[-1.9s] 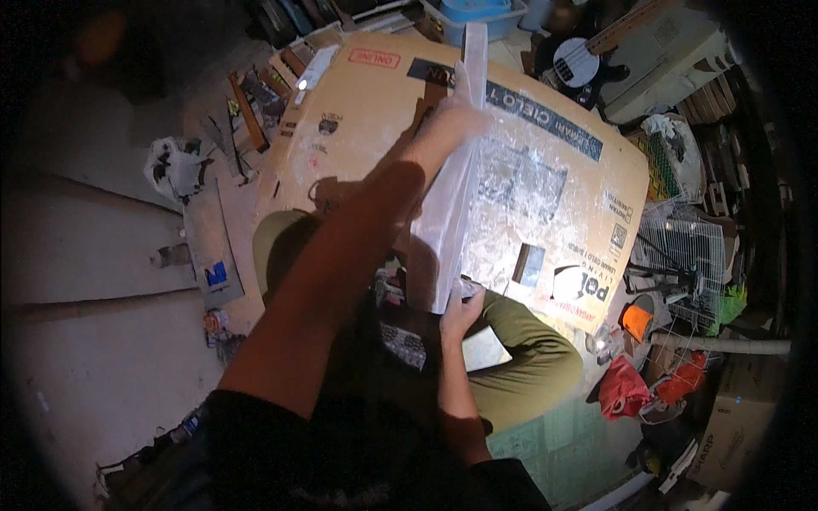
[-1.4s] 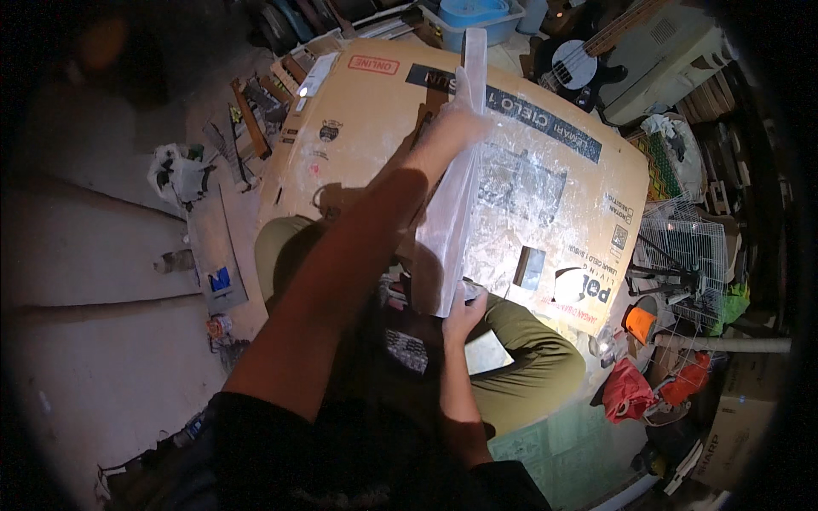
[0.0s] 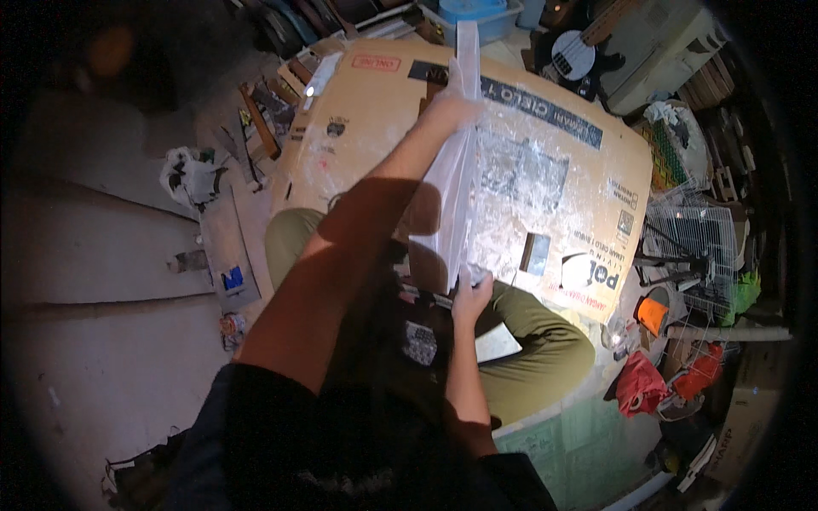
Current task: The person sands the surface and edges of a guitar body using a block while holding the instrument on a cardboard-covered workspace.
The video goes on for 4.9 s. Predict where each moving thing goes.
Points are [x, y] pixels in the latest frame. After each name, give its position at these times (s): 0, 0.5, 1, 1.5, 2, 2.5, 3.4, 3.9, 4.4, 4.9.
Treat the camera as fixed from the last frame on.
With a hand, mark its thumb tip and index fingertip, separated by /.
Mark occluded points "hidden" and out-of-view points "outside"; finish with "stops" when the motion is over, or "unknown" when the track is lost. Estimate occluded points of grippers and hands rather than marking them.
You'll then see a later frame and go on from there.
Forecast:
dusty unfinished guitar body: [450, 185] [451, 183] [443, 180] [449, 178] [450, 181] [494, 180] [447, 182] [445, 184] [458, 185] [458, 186]
small sandpaper-wrapped block: [476, 275] [478, 272] [473, 267] [475, 268] [476, 267] [499, 271] [472, 274] [461, 255] stops
left hand: [477, 118]/[441, 69] [480, 109]/[447, 57] [477, 109]/[434, 56] [483, 100]/[441, 49] [480, 105]/[442, 56] [461, 117]/[423, 67] [481, 111]/[456, 72] [479, 105]/[470, 107] [486, 107]/[481, 114] [489, 109]/[482, 115]
right hand: [463, 261]/[469, 262] [469, 258]/[475, 257] [464, 259]/[465, 259] [463, 259]/[469, 261] [463, 259]/[472, 260] [495, 263]/[501, 258] [462, 269]/[468, 272] [450, 262]/[455, 264] [448, 259]/[454, 259] [442, 256]/[454, 261]

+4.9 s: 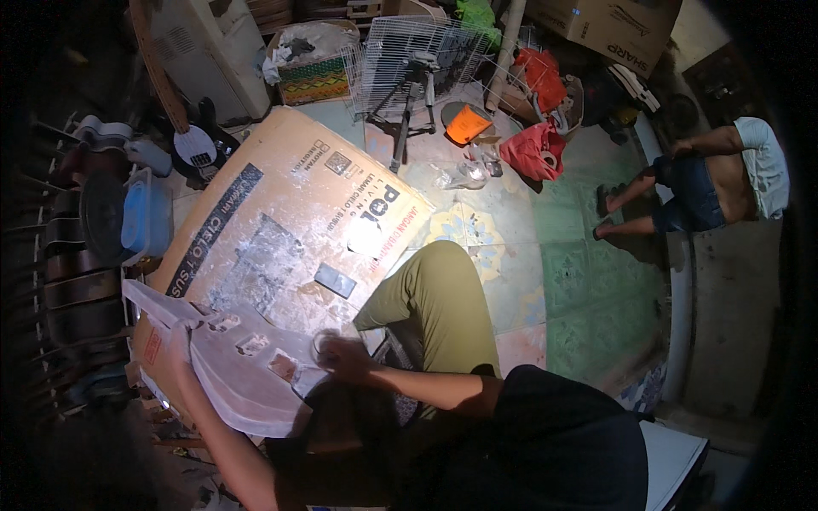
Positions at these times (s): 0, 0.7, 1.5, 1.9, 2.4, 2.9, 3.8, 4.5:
dusty unfinished guitar body: [240, 364] [244, 356] [256, 351] [253, 356] [255, 351] [251, 342] [252, 347] [249, 353]
small sandpaper-wrapped block: [321, 347] [332, 352] [342, 349] [324, 349] [328, 345] [331, 334] [356, 345] [337, 341]
left hand: [179, 328]/[191, 319] [198, 317]/[191, 310] [202, 305]/[162, 307] [194, 313]/[154, 310] [195, 304]/[150, 310] [194, 301]/[152, 304] [196, 305]/[159, 315] [191, 309]/[159, 309]
right hand: [319, 366]/[326, 357] [325, 365]/[326, 355] [331, 357]/[335, 350] [322, 357]/[327, 350] [325, 353]/[329, 346] [326, 341]/[326, 338] [345, 350]/[344, 345] [325, 345]/[328, 338]

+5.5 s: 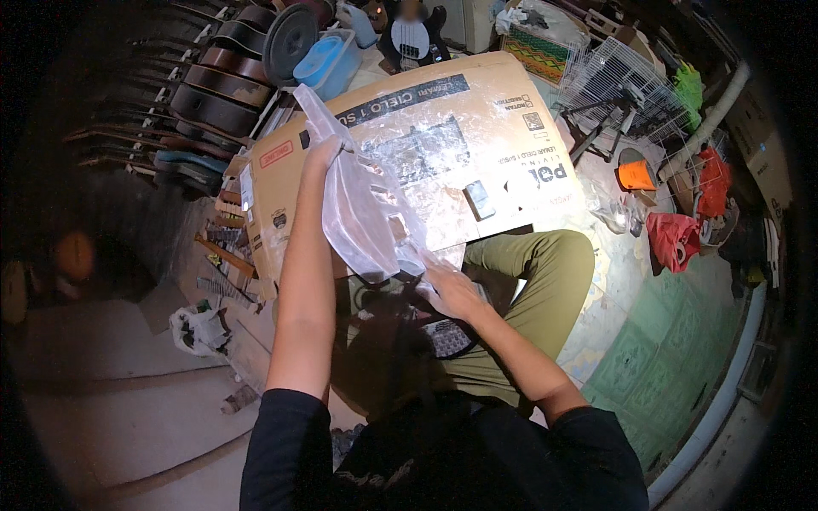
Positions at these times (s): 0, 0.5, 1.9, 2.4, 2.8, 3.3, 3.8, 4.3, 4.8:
dusty unfinished guitar body: [363, 202] [358, 204] [357, 211] [353, 207] [353, 212] [346, 223] [353, 230] [339, 239] [340, 235]
small sandpaper-wrapped block: [428, 284] [438, 267] [434, 275] [430, 263] [420, 269] [427, 293] [407, 275] [392, 259] [400, 252]
left hand: [350, 152]/[340, 141] [345, 149]/[320, 136] [347, 144]/[337, 133] [335, 174]/[335, 167] [337, 217]/[306, 188] [305, 160]/[306, 153] [320, 169]/[312, 151] [306, 173]/[303, 161] [305, 172]/[304, 160]
right hand: [429, 292]/[429, 279] [431, 296]/[433, 278] [427, 275]/[436, 271] [434, 255]/[425, 249] [421, 259]/[409, 257] [426, 284]/[417, 284] [395, 275]/[402, 266] [383, 266]/[393, 256] [385, 260]/[396, 255]

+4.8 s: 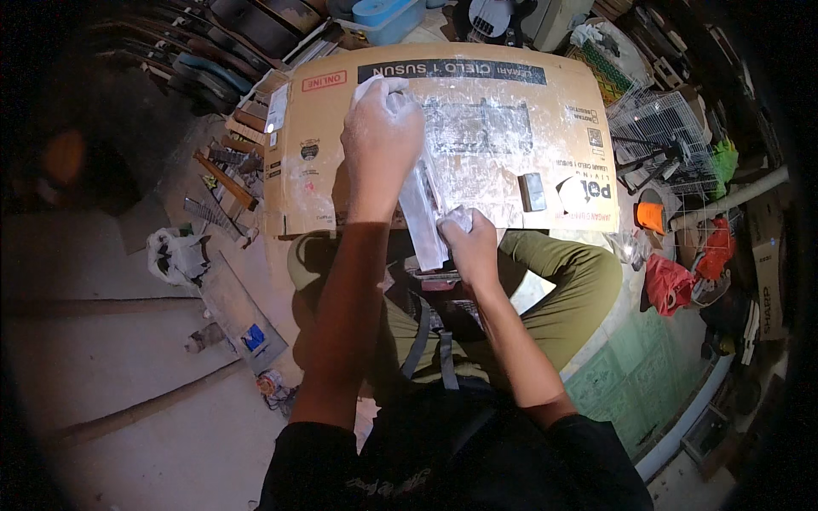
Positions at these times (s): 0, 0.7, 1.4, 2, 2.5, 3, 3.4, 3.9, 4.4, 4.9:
dusty unfinished guitar body: [419, 185] [431, 187] [429, 186] [428, 189] [424, 188] [423, 187] [430, 188] [434, 190] [437, 186] [434, 179]
small sandpaper-wrapped block: [456, 221] [468, 242] [468, 232] [466, 252] [462, 237] [458, 224] [467, 245] [467, 245] [466, 259] [468, 258]
left hand: [405, 102]/[402, 90] [422, 99]/[411, 80] [421, 103]/[412, 87] [415, 100]/[407, 85] [413, 99]/[406, 86] [416, 102]/[408, 89] [420, 97]/[413, 84] [428, 98]/[422, 88] [433, 96]/[427, 84] [420, 92]/[417, 81]
right hand: [441, 225]/[449, 222] [456, 236]/[461, 236] [456, 237]/[460, 234] [452, 249]/[457, 249] [450, 235]/[457, 237] [448, 231]/[455, 229] [454, 237]/[463, 244] [453, 242]/[460, 240] [461, 264]/[472, 253] [463, 275]/[468, 254]

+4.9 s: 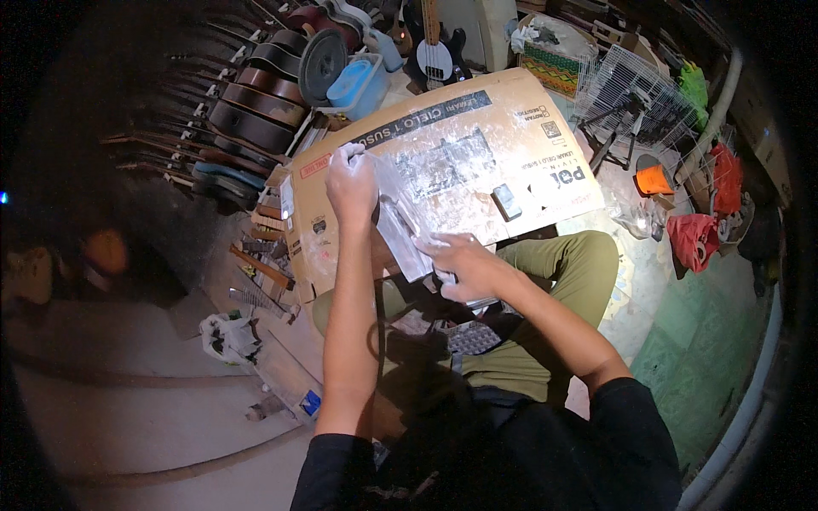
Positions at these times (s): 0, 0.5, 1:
small sandpaper-wrapped block: [445, 272] [484, 270] [478, 274]
left hand: [360, 156]/[358, 148] [402, 232]/[368, 203] [419, 274]/[385, 243]
right hand: [444, 287]/[445, 269] [474, 266]/[475, 267] [492, 259]/[471, 265]

